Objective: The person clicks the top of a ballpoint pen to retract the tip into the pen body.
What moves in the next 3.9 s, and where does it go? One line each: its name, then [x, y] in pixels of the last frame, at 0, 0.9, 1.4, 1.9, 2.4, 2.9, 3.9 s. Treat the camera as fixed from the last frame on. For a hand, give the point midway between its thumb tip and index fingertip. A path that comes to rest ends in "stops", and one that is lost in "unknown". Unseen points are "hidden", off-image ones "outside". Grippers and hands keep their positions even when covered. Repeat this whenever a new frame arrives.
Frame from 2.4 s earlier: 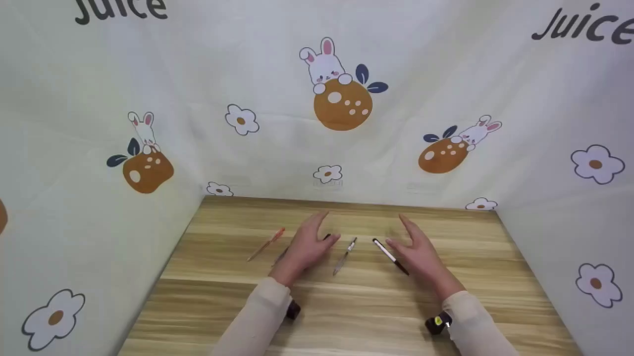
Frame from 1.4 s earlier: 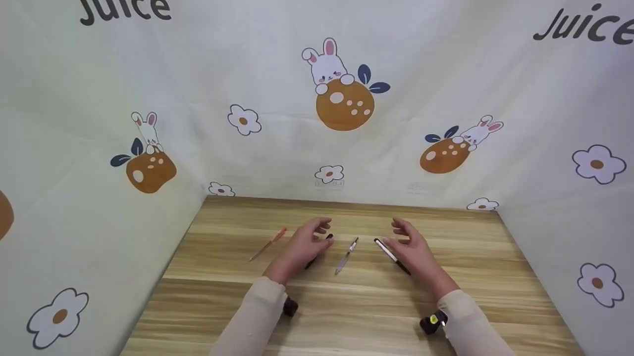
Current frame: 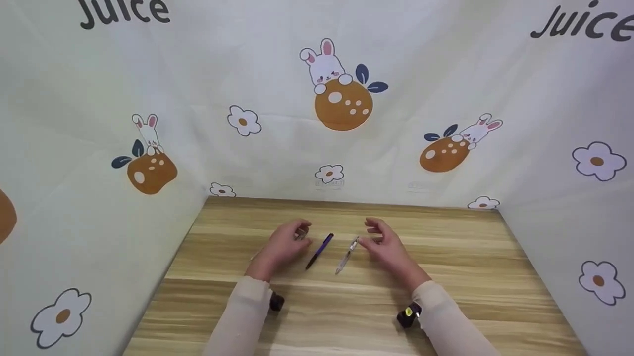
left hand: [308, 235] [289, 235] [280, 234] [276, 237] [272, 240] [269, 244] [265, 248]
right hand: [359, 232] [343, 230] [334, 230] [326, 229] [317, 230] [306, 231] [298, 230]

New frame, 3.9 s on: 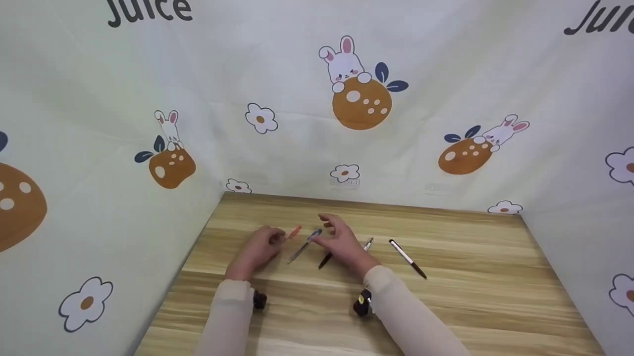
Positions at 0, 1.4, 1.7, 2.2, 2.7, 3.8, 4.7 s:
orange ballpoint pen: [285, 240] [290, 239] [299, 239] [313, 239] [331, 240] [361, 242] [372, 241]
left hand: [279, 245] [286, 242] [296, 243] [308, 243] [324, 246] [354, 250] [367, 253]
right hand: [312, 229] [314, 227] [322, 226] [334, 224] [343, 227] [362, 226] [369, 227]

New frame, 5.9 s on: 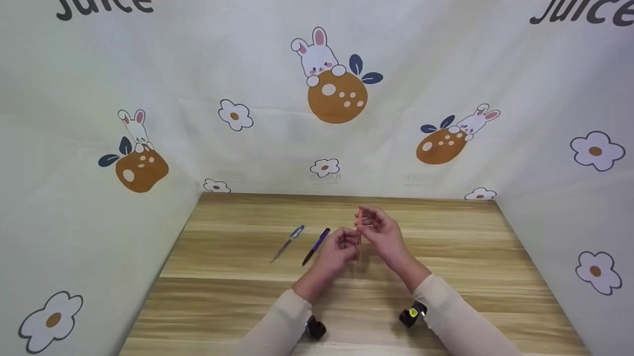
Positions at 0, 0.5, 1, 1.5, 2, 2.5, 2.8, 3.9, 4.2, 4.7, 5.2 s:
orange ballpoint pen: [359, 234] [360, 236] [360, 233] [359, 234] [358, 233] [348, 234] [344, 235] [323, 233] [316, 231] [304, 232] [293, 232]
left hand: [354, 246] [354, 246] [355, 244] [354, 245] [352, 245] [344, 243] [339, 242] [315, 239] [309, 239] [299, 237] [289, 239]
right hand: [354, 220] [353, 220] [354, 219] [353, 219] [354, 219] [352, 218] [348, 220] [331, 220] [326, 221] [318, 220] [306, 220]

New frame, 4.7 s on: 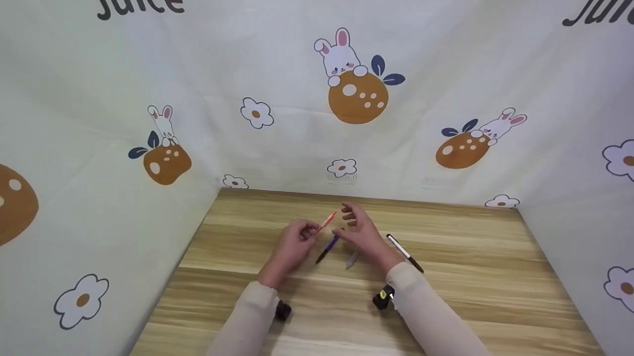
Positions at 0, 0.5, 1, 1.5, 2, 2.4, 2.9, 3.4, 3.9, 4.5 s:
orange ballpoint pen: [319, 230] [308, 230] [300, 230] [295, 230] [289, 231] [286, 233] [282, 234] stops
left hand: [314, 236] [304, 237] [297, 236] [289, 235] [286, 235] [281, 237] [277, 239] stops
right hand: [333, 219] [322, 219] [315, 219] [312, 219] [306, 219] [302, 221] [298, 223] stops

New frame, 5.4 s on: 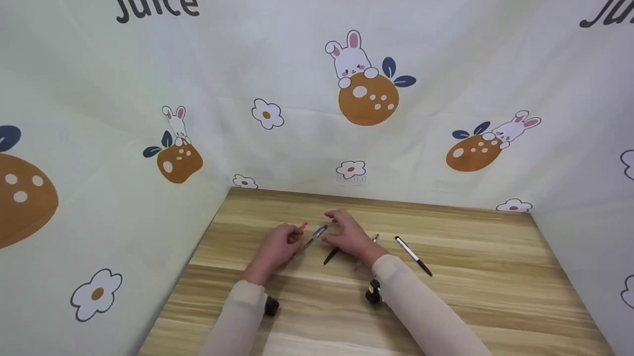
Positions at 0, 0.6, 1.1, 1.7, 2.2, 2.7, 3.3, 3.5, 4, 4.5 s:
clear pen with light blue top: [310, 241] [311, 241] [311, 241] [311, 241] [315, 237] [319, 234] [323, 231] [324, 231] [328, 231] [336, 233]
left hand: [298, 242] [304, 246] [304, 248] [305, 246] [309, 243] [311, 242] [315, 239] [317, 239] [323, 238] [332, 240]
right hand: [320, 228] [323, 230] [324, 230] [325, 230] [327, 224] [326, 220] [327, 218] [327, 217] [330, 215] [335, 215]

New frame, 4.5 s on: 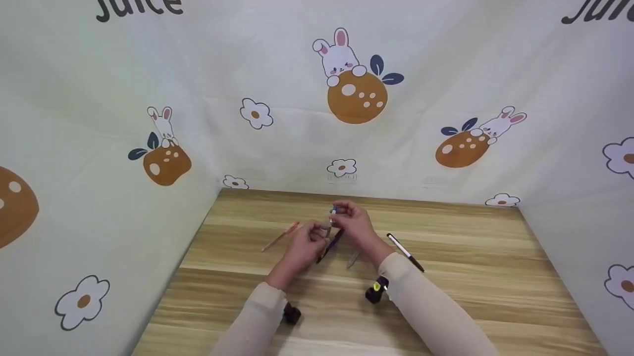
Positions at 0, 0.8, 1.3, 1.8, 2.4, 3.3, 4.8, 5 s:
clear pen with light blue top: [328, 231] [346, 235] [357, 236] [367, 236] [373, 238] [373, 240] [358, 237] [354, 237]
left hand: [324, 238] [343, 242] [354, 245] [364, 247] [369, 249] [369, 249] [355, 246] [350, 245]
right hand: [327, 214] [344, 215] [353, 217] [362, 218] [367, 218] [367, 220] [358, 218] [354, 218]

